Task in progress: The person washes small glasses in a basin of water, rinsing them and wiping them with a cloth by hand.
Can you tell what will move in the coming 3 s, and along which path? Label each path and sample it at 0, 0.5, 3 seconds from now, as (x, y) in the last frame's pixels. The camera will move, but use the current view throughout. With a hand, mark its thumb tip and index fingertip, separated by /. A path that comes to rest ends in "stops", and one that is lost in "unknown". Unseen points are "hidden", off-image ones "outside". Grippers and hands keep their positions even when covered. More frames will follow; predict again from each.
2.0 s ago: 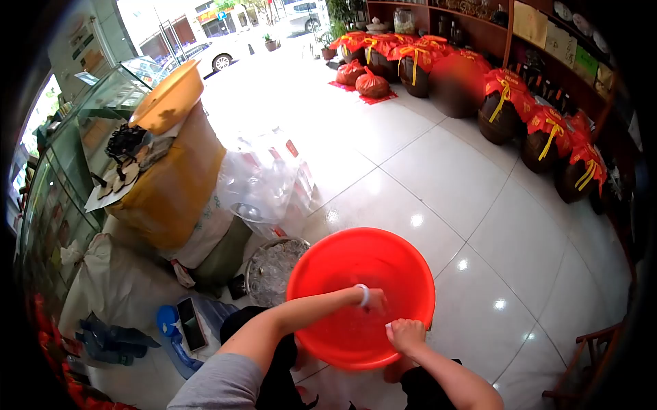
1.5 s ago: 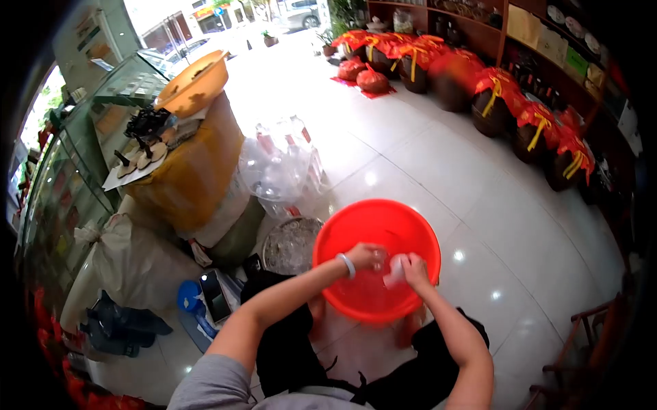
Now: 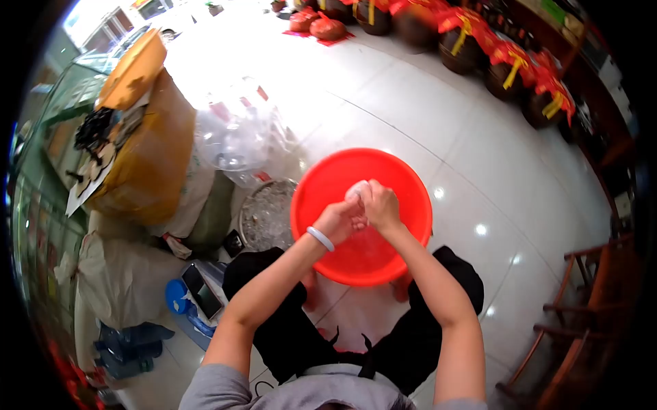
left hand: (352, 197)/(367, 202) (345, 189)/(361, 194) (335, 208)/(339, 207)
right hand: (362, 187)/(368, 192) (374, 184)/(361, 194) (350, 215)/(355, 215)

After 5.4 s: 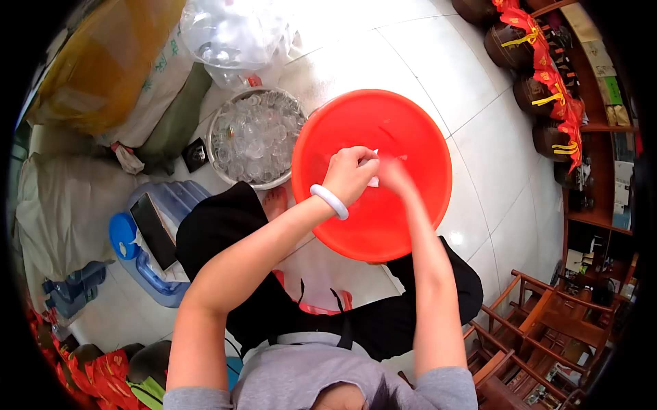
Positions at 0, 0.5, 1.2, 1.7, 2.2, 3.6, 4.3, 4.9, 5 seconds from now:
white cloth: (374, 176) (376, 171) (377, 175) (375, 176) (389, 196) (386, 196) (390, 195) (391, 189) (391, 189)
small clear glass: hidden hidden (386, 155) (411, 164) (432, 175) (458, 170) (448, 161) (418, 165) (418, 166)
left hand: (374, 161)/(376, 160) (377, 161)/(377, 160) (379, 166)/(379, 165) (381, 160)/(381, 159) (402, 177)/(401, 181) (398, 174)/(396, 185) (402, 169)/(400, 178) (406, 152)/(409, 160) (407, 152)/(409, 161)
right hand: (388, 153)/(387, 149) (380, 171)/(381, 167) (383, 149)/(389, 147) (423, 143)/(405, 156) (454, 160)/(433, 157) (490, 168)/(449, 161) (474, 148)/(439, 155) (442, 149)/(408, 172) (442, 150)/(408, 174)

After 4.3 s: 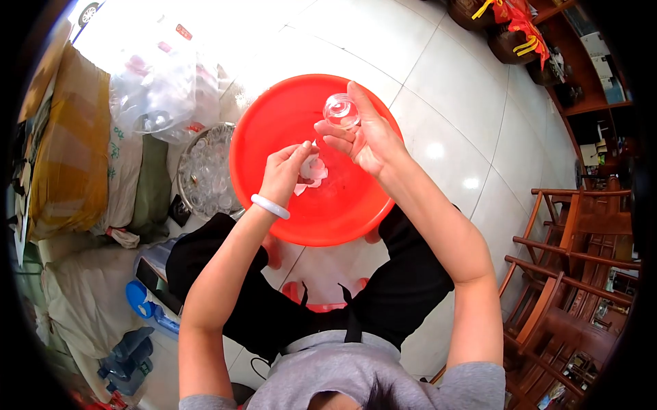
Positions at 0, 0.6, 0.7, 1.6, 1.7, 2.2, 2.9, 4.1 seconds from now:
white cloth: (311, 172) (302, 167) (302, 167) (300, 171) (301, 171) (312, 169) (302, 194) (296, 203)
small clear glass: (341, 111) (317, 131) (316, 132) (313, 136) (313, 135) (310, 149) (300, 151) (321, 151)
left hand: (307, 143)/(318, 152) (295, 126)/(309, 131) (294, 126)/(310, 132) (294, 131)/(309, 137) (298, 134)/(309, 137) (300, 136)/(308, 147) (285, 139)/(297, 158) (334, 228)/(322, 221)
right hand: (355, 83)/(335, 110) (325, 103)/(312, 143) (326, 104)/(313, 145) (316, 114)/(316, 141) (317, 115)/(317, 136) (315, 133)/(311, 137) (299, 151)/(299, 136) (316, 147)/(314, 147)

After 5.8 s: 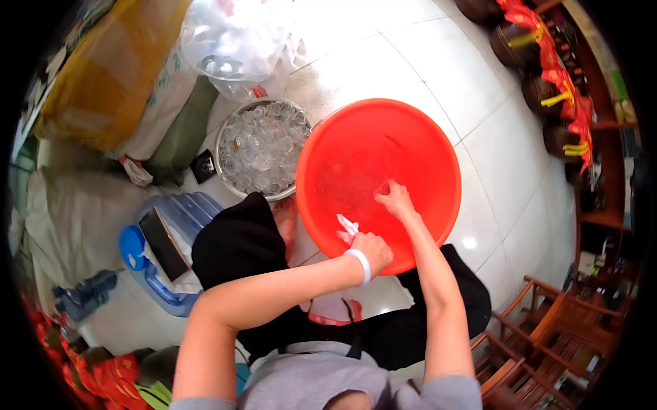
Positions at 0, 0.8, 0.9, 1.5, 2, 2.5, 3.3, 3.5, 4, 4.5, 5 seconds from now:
white cloth: (348, 225) (346, 221) (345, 220) (397, 224) (409, 222) (395, 236) (396, 229) (397, 230) (396, 228) (399, 231) (401, 230)
small clear glass: (383, 189) (375, 196) (377, 194) (395, 198) (391, 183) (285, 104) (276, 111) hidden hidden hidden hidden
left hand: (374, 259)/(373, 254) (371, 259)/(371, 253) (376, 248)/(376, 240) (399, 201)/(401, 192) (388, 174)/(402, 189) (290, 105)/(290, 97) (277, 131)/(283, 122) (284, 110)/(285, 99) (356, 179)/(356, 176) (346, 205)/(346, 201) (361, 232)/(358, 228)
right hand: (376, 191)/(382, 183) (372, 185)/(373, 187) (373, 190)/(373, 198) (401, 217)/(395, 210) (417, 227)/(410, 222) (404, 243)/(403, 239) (401, 241)/(402, 234) (403, 241)/(404, 236) (399, 241)/(407, 240) stops

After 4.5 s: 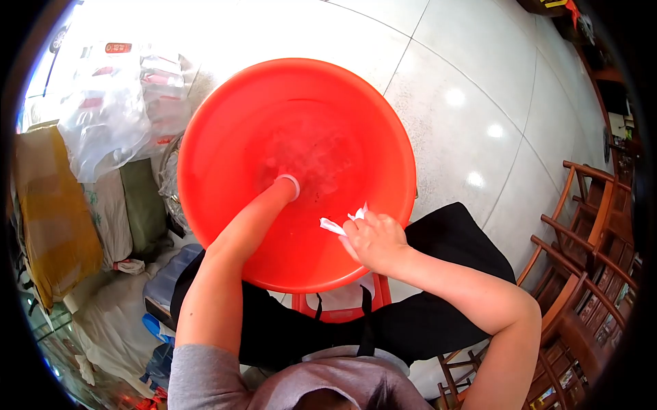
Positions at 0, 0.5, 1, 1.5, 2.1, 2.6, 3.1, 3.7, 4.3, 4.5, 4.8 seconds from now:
white cloth: (341, 222) (341, 222) (347, 191) (236, 235) (252, 206) (261, 264) (281, 216) (311, 198) (280, 208) (248, 253) (287, 198)
small clear glass: hidden hidden (293, 186) (284, 204) (268, 236) (237, 193) (229, 197) (273, 235) (244, 206) (245, 199) (259, 208)
small clear glass: hidden hidden (291, 213) (268, 265) (270, 274) (257, 227) (250, 227) (270, 256) (265, 246) (264, 243) (262, 238)
left hand: (300, 194)/(301, 187) (331, 213)/(331, 207) (284, 176)/(307, 185) (235, 217)/(279, 208) (235, 219)/(288, 249) (208, 190)/(255, 189) (203, 189)/(246, 187) (253, 216)/(283, 220) (220, 189)/(263, 192) (224, 182)/(259, 182) (234, 191)/(269, 200)
right hand: (346, 239)/(357, 232) (346, 237)/(357, 232) (357, 176)/(347, 186) (246, 228)/(263, 189) (259, 201)/(265, 205) (255, 258)/(260, 205) (274, 208)/(280, 174) (316, 160)/(299, 171) (275, 200)/(279, 181) (245, 255)/(252, 210) (307, 199)/(283, 161)

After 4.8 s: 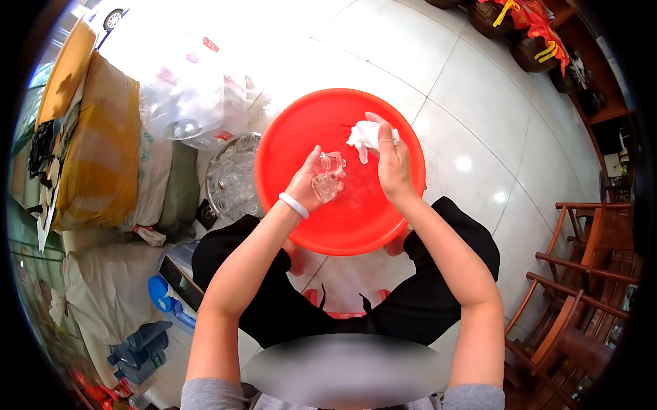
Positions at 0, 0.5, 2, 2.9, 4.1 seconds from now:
white cloth: (366, 136) (349, 159) (348, 164) (352, 156) (357, 172)
small clear glass: (331, 164) (350, 174) (339, 166) (330, 167) (346, 177)
small clear glass: (325, 187) (337, 198) (336, 192) (328, 190) hidden
left hand: (318, 148)/(338, 160) (337, 160)/(357, 170) (334, 155)/(349, 161) (324, 151)/(346, 164) (346, 170)/(340, 176)
right hand: (383, 126)/(363, 124) (347, 153)/(345, 153) (342, 172)/(351, 143) (352, 158)/(348, 156) (357, 157)/(360, 169)

